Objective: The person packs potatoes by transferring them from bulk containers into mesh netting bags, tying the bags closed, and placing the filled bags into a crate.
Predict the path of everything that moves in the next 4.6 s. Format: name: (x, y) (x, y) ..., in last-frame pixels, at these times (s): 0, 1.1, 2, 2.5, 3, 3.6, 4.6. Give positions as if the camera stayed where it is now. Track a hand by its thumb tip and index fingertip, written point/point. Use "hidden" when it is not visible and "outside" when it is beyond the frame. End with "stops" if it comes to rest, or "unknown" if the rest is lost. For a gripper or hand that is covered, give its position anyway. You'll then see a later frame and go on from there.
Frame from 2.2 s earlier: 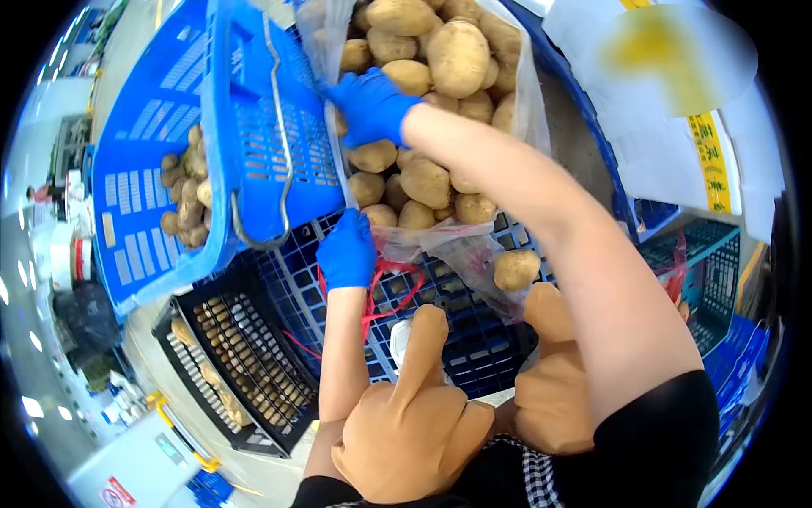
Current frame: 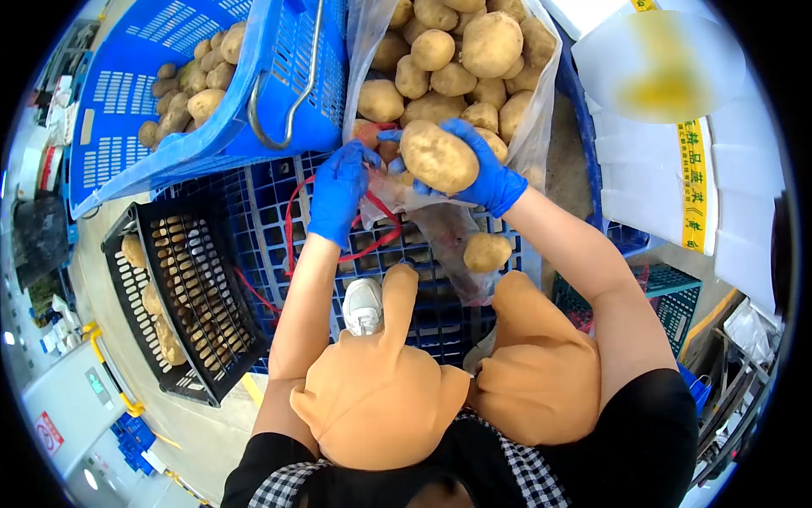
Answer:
red mesh net bag: (362, 203) (339, 215) (271, 260) (351, 198) (354, 180) (335, 196) (332, 196)
small oval potato: (368, 135) (345, 156) (282, 235) (291, 206) (298, 183) (273, 196) hidden
large smooth oval potato: (438, 156) (411, 146) (411, 146) hidden hidden hidden hidden
large oblong potato: hidden hidden hidden hidden hidden (393, 41) (382, 112)
left hand: (364, 149)/(379, 153) (274, 228)/(334, 187) (138, 277)/(159, 226) (299, 192)/(331, 181) (341, 172)/(368, 177) (318, 183)/(347, 186) (287, 181)/(321, 168)
right hand: (441, 138)/(406, 139) (361, 173)/(361, 144) (388, 266)/(384, 253) (345, 53)/(338, 38) outside (359, 4)/outside (410, 146)/(375, 120)

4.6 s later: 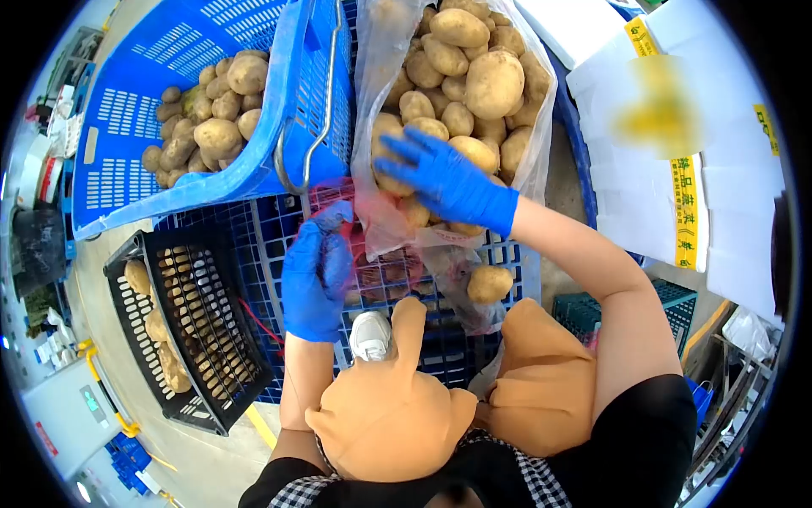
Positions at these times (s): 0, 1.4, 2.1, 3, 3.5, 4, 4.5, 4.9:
red mesh net bag: (353, 241) (296, 291) (394, 251) (355, 237) (379, 239) (360, 225) (329, 235) (346, 229)
small oval potato: hidden (283, 282) (346, 227) (312, 211) (330, 209) (327, 197) (297, 218) (275, 233)
large oblong potato: (391, 152) (401, 193) hidden hidden hidden hidden hidden hidden
left hand: (309, 226)/(341, 213) (228, 284)/(254, 256) (375, 226)/(393, 220) (324, 221)/(343, 215) (348, 214)/(367, 211) (339, 208)/(356, 212) (300, 222)/(306, 212) (318, 217)/(340, 213)
right hand: (421, 188)/(388, 164) (411, 195)/(384, 170) (396, 75)/(403, 78) (379, 37)/(389, 30) (373, 78)/(371, 62) outside outside (392, 67)/(397, 35)

